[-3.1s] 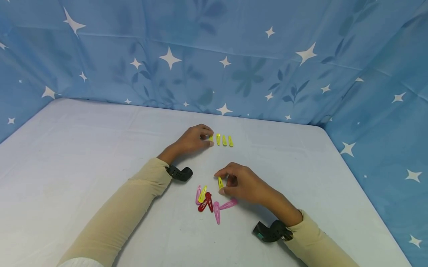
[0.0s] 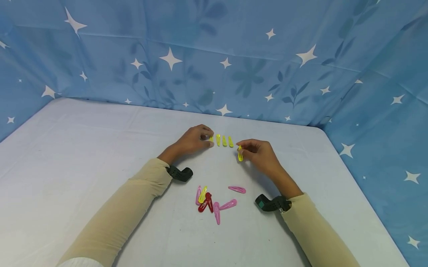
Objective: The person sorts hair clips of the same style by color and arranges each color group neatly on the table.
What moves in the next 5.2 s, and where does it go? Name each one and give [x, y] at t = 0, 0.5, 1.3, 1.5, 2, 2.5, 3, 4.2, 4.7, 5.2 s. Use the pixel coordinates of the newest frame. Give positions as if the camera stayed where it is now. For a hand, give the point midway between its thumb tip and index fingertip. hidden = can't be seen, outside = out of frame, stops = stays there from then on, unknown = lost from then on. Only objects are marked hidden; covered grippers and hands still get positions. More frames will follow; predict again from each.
yellow snap hair clip: [240, 154] [239, 151] [239, 144] [239, 144] [238, 143] [236, 143] [237, 143] hidden hidden [236, 143]
right hand: [242, 149] [241, 146] [241, 138] [241, 138] [240, 138] [239, 138] [241, 136] [236, 138] [230, 146] [220, 162]

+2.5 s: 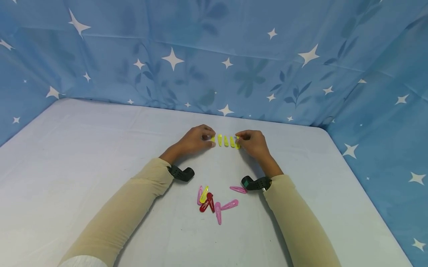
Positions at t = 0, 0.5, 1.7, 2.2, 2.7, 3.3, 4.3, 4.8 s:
right hand: [241, 138] [242, 137] [237, 138] [231, 146] [221, 162] [210, 179] [205, 191] [206, 192]

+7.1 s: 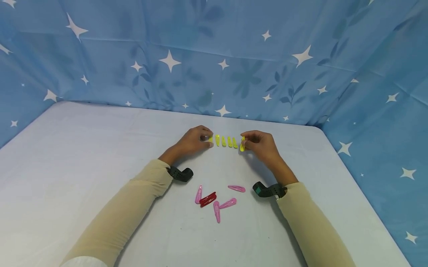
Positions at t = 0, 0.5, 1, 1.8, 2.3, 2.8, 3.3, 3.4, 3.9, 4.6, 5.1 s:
pink snap hair clip: [199, 195] [199, 195] [199, 195] [199, 195] [199, 195] [199, 195] [199, 195] [199, 195] [199, 194] [199, 190] [200, 183]
left hand: [216, 139] [216, 139] [216, 139] [216, 138] [219, 138] [221, 137] [219, 162] [216, 168] [208, 191] [206, 190] [208, 181]
right hand: [245, 140] [245, 138] [243, 138] [245, 138] [248, 143] [243, 159] [238, 178] [237, 184] [236, 191] [237, 189] [239, 183]

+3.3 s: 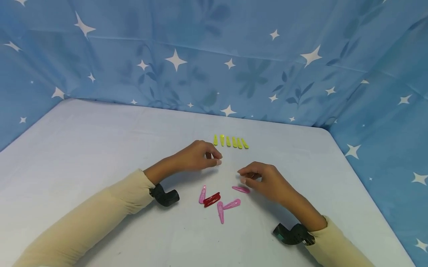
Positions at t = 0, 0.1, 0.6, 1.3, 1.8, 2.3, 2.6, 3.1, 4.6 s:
pink snap hair clip: [203, 195] [203, 195] [203, 194] [203, 190] [205, 183] [211, 180] [211, 175] [214, 165] [213, 156]
pink snap hair clip: [241, 189] [241, 189] [239, 189] [239, 188] [240, 184] [240, 183] [241, 179] [236, 172] [222, 157]
left hand: [223, 162] [221, 169] [212, 191] [211, 190] [213, 182] [219, 178] [219, 171] [221, 159] [219, 152]
right hand: [243, 179] [242, 185] [241, 192] [241, 190] [244, 185] [242, 184] [243, 181] [236, 173] [225, 154]

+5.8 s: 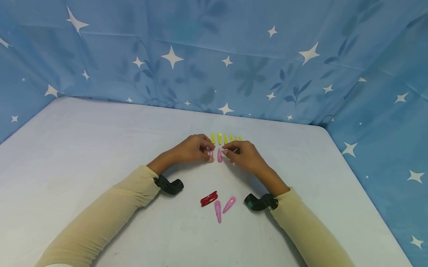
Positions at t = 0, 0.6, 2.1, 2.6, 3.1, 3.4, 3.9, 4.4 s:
pink snap hair clip: [229, 205] [229, 205] [229, 205] [228, 203] [231, 185] [235, 183] [237, 181] [235, 167]
right hand: [226, 151] [230, 163] [230, 204] [232, 206] [233, 187] [234, 184] [236, 179] [235, 164]

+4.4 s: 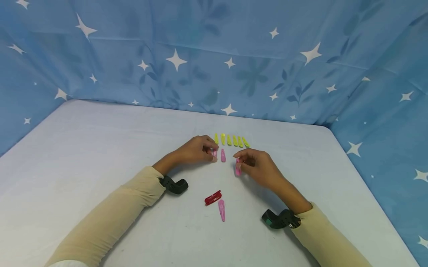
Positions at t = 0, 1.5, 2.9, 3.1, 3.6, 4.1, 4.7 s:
pink snap hair clip: [238, 167] [231, 154] stops
right hand: [238, 164] [233, 151] [233, 151] [233, 150] [235, 157] [230, 170] [228, 191]

